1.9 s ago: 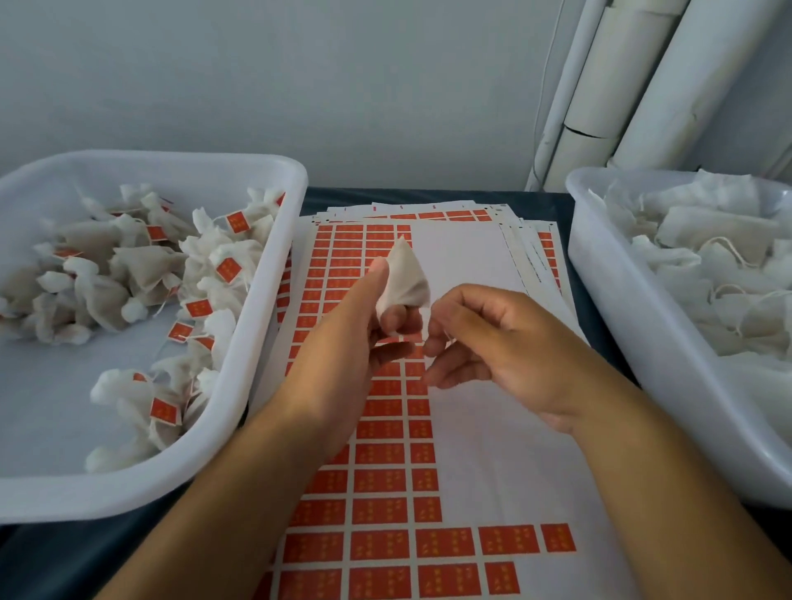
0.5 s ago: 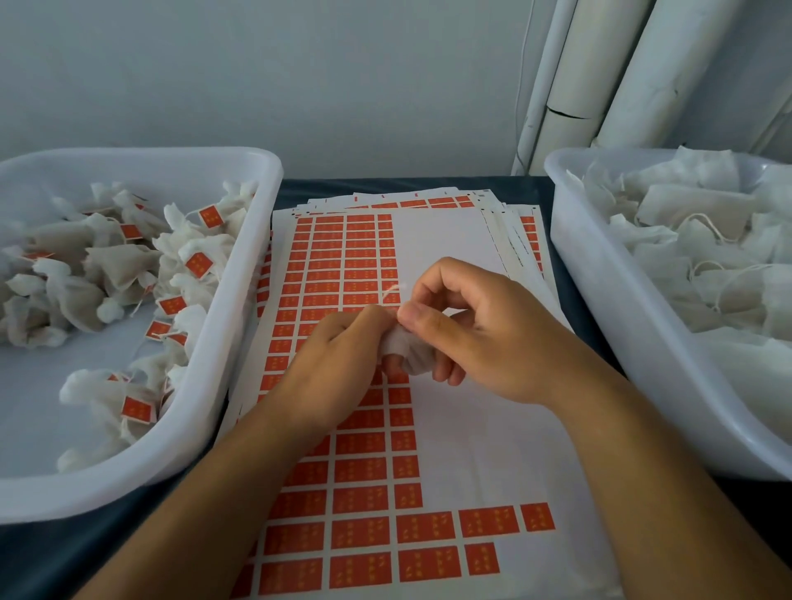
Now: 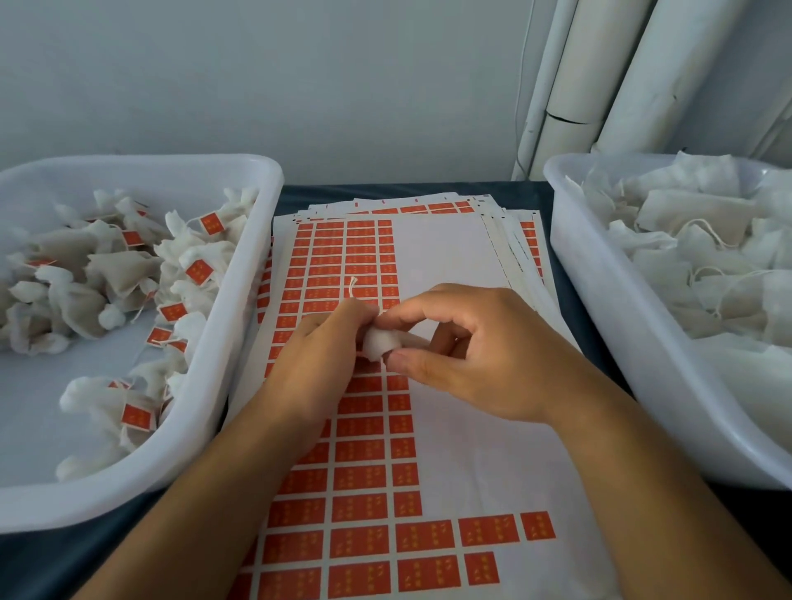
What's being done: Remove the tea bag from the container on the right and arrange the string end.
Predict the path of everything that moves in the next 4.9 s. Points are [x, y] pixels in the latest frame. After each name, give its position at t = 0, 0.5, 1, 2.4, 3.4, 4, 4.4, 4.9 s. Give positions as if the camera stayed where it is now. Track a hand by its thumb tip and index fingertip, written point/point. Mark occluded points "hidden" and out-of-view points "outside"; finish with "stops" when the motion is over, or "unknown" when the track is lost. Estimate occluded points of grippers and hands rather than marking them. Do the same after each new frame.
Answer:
white drawstring tea bag: [394, 343] [407, 323] [419, 309] [407, 315] [381, 302] [380, 308] [389, 321] [398, 348]
left hand: [360, 302]/[398, 328] [371, 274]/[418, 315] [410, 302]/[428, 311] [392, 287]/[412, 297] [354, 270]/[383, 287] [320, 264]/[336, 272] [325, 258]/[352, 285] [337, 287]/[356, 298]
right hand: [385, 350]/[370, 316] [386, 317]/[386, 308] [411, 284]/[404, 287] [416, 291]/[395, 303] [369, 323]/[381, 287] [360, 317]/[381, 268] [366, 317]/[374, 270] [391, 329]/[412, 320]

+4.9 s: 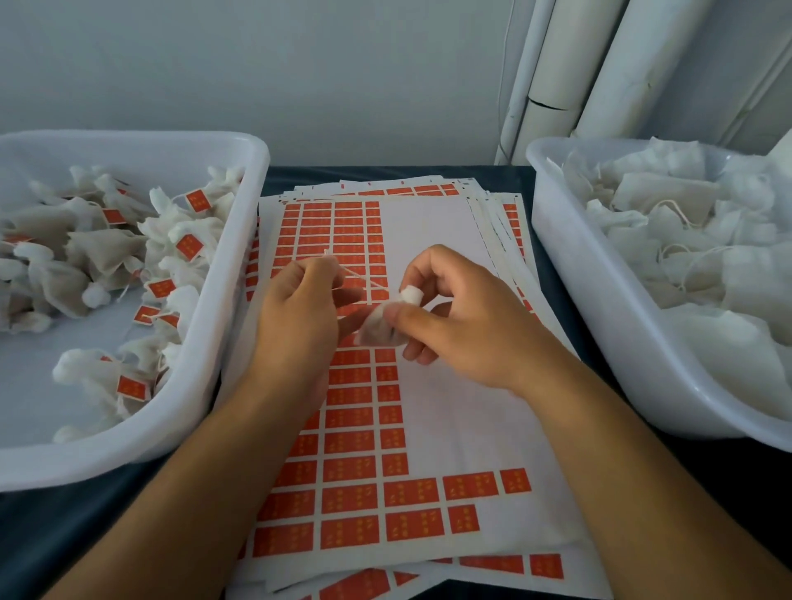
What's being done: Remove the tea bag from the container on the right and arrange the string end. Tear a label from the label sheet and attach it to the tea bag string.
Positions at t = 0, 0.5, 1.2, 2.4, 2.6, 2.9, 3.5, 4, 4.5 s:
white drawstring tea bag: [387, 320] [391, 345] stops
left hand: [328, 262]/[347, 272] [340, 252]/[343, 259] [532, 590]/[530, 491] [514, 475]/[492, 458] [511, 479]/[487, 471] [506, 470]/[487, 475] [497, 461]/[478, 485] [549, 510]/[516, 464] [512, 469]/[506, 479]
right hand: [381, 301]/[402, 291] [371, 350]/[395, 300] [537, 422]/[546, 372] [512, 443]/[515, 368] [518, 440]/[516, 376] [521, 440]/[512, 378] [518, 438]/[506, 385] [523, 434]/[512, 385] [517, 437]/[506, 392]

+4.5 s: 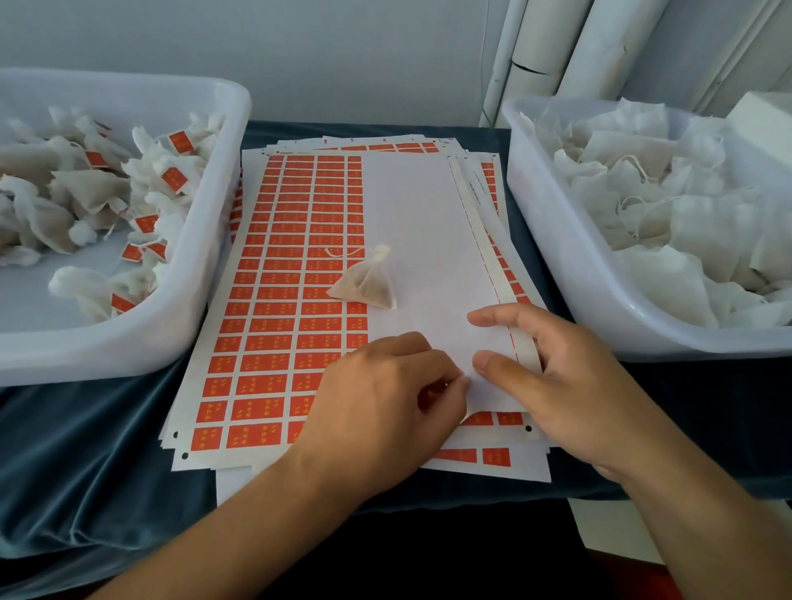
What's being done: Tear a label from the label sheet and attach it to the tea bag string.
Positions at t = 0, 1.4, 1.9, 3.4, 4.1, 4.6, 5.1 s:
white drawstring tea bag: [365, 282] [365, 282] [365, 282] [365, 282] [382, 274] [378, 249] [377, 259]
red sticker label: [433, 391] [433, 391] [433, 391] [364, 170] [379, 187] [385, 178] [375, 185]
left hand: [468, 372]/[464, 385] [379, 214]/[385, 243] [502, 437]/[496, 359] [377, 181]/[368, 179] [373, 226]/[381, 254] [371, 221]/[380, 207] [378, 233]/[382, 189]
right hand: [474, 349]/[467, 314] [485, 258]/[483, 224] [511, 355]/[509, 316] [379, 151]/[373, 174] [401, 191]/[405, 192] [408, 184]/[411, 167] [395, 193]/[398, 164]

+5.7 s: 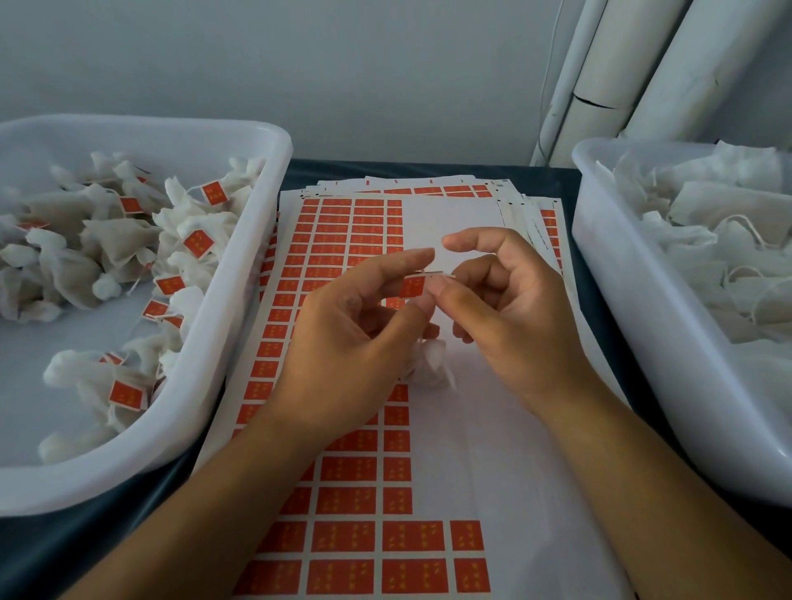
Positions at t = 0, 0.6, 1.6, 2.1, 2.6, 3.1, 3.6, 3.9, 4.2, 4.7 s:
white drawstring tea bag: [429, 365] [425, 374] [414, 387] [409, 383] [406, 381] hidden hidden hidden hidden hidden
red sticker label: [420, 286] [424, 302] [415, 307] [418, 299] [433, 302] [440, 302] [442, 302] [441, 308] [440, 308] [428, 294]
left hand: [426, 290]/[429, 245] [424, 293]/[423, 242] [434, 303]/[413, 248] [428, 292]/[393, 273] [432, 293]/[419, 280] [435, 296]/[424, 287] [431, 295]/[430, 285] [429, 294]/[432, 292] [426, 294]/[429, 298] [415, 286]/[417, 299]
right hand: [430, 277]/[442, 241] [429, 280]/[429, 280] [430, 276]/[426, 273] [436, 267]/[433, 266] [440, 264]/[435, 263] [445, 264]/[435, 265] [446, 262]/[440, 259] [440, 265]/[438, 263] [438, 267]/[436, 265] [436, 275]/[426, 256]

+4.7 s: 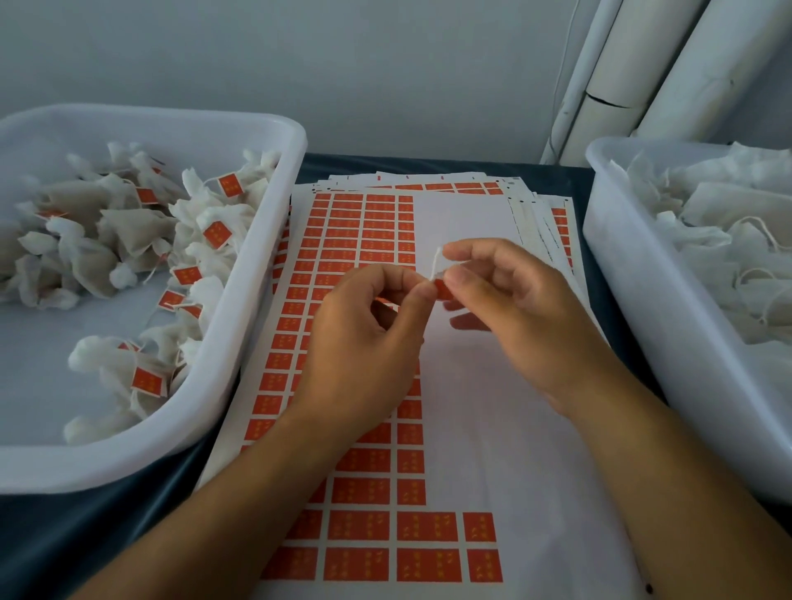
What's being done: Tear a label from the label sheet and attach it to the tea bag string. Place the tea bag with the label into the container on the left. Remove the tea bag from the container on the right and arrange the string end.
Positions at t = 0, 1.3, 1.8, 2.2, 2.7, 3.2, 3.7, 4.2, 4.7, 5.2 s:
white drawstring tea bag: hidden [383, 255] [90, 302] [159, 296] stops
red sticker label: [442, 289] [407, 162] [120, 216] [154, 333] stops
white drawstring tea bag: hidden hidden hidden hidden hidden hidden [681, 210] [449, 225] [427, 302] [416, 318]
left hand: [430, 281]/[433, 294] [432, 266]/[371, 206] unknown
right hand: [453, 270]/[441, 252] [404, 106]/[388, 138] [88, 182]/[85, 211] [185, 152]/[190, 157] [686, 156]/[668, 148] [727, 206]/[698, 208] [721, 182]/[707, 180] [474, 144]/[474, 100] [474, 205]/[434, 222] [461, 240]/[447, 278]

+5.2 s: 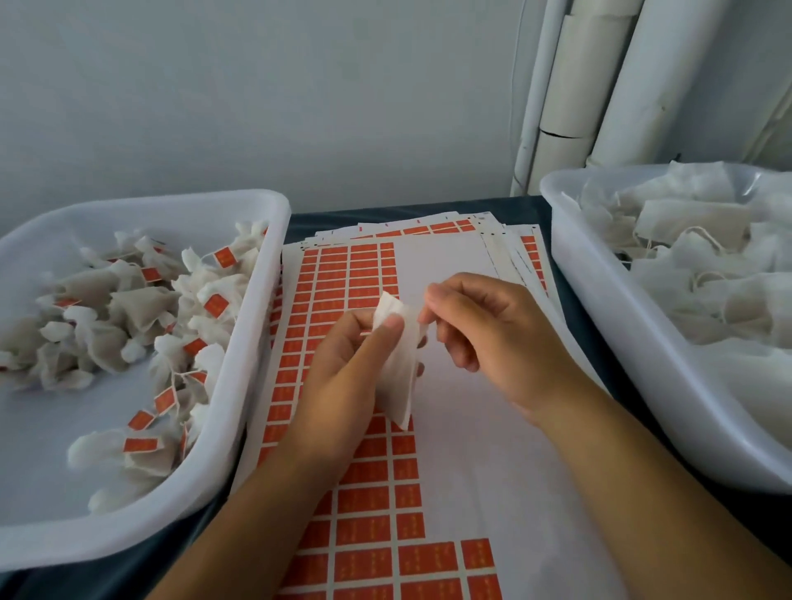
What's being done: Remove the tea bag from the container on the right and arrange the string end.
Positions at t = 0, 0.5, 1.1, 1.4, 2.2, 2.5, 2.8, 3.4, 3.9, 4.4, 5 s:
white drawstring tea bag: [397, 359] [414, 355] [425, 359] [447, 360] [380, 319] [360, 316] [391, 328] [414, 376] [430, 384] [415, 382] [405, 368]
left hand: [397, 314]/[402, 310] [454, 370]/[427, 325] [457, 383]/[436, 351] [406, 332]/[446, 375] [373, 325]/[413, 334] [345, 305]/[372, 309] [370, 304]/[403, 341] [439, 368]/[421, 408] [406, 346]/[421, 398] [384, 346]/[393, 395] [376, 319]/[408, 346]
right hand: [428, 285]/[420, 320] [501, 229]/[496, 248] [481, 244]/[472, 273] [465, 253]/[445, 285] [362, 399]/[354, 420] [389, 360]/[390, 387] [423, 307]/[413, 349] [405, 337]/[405, 361] [412, 340]/[411, 354] [397, 381]/[403, 361] [388, 376]/[384, 348]

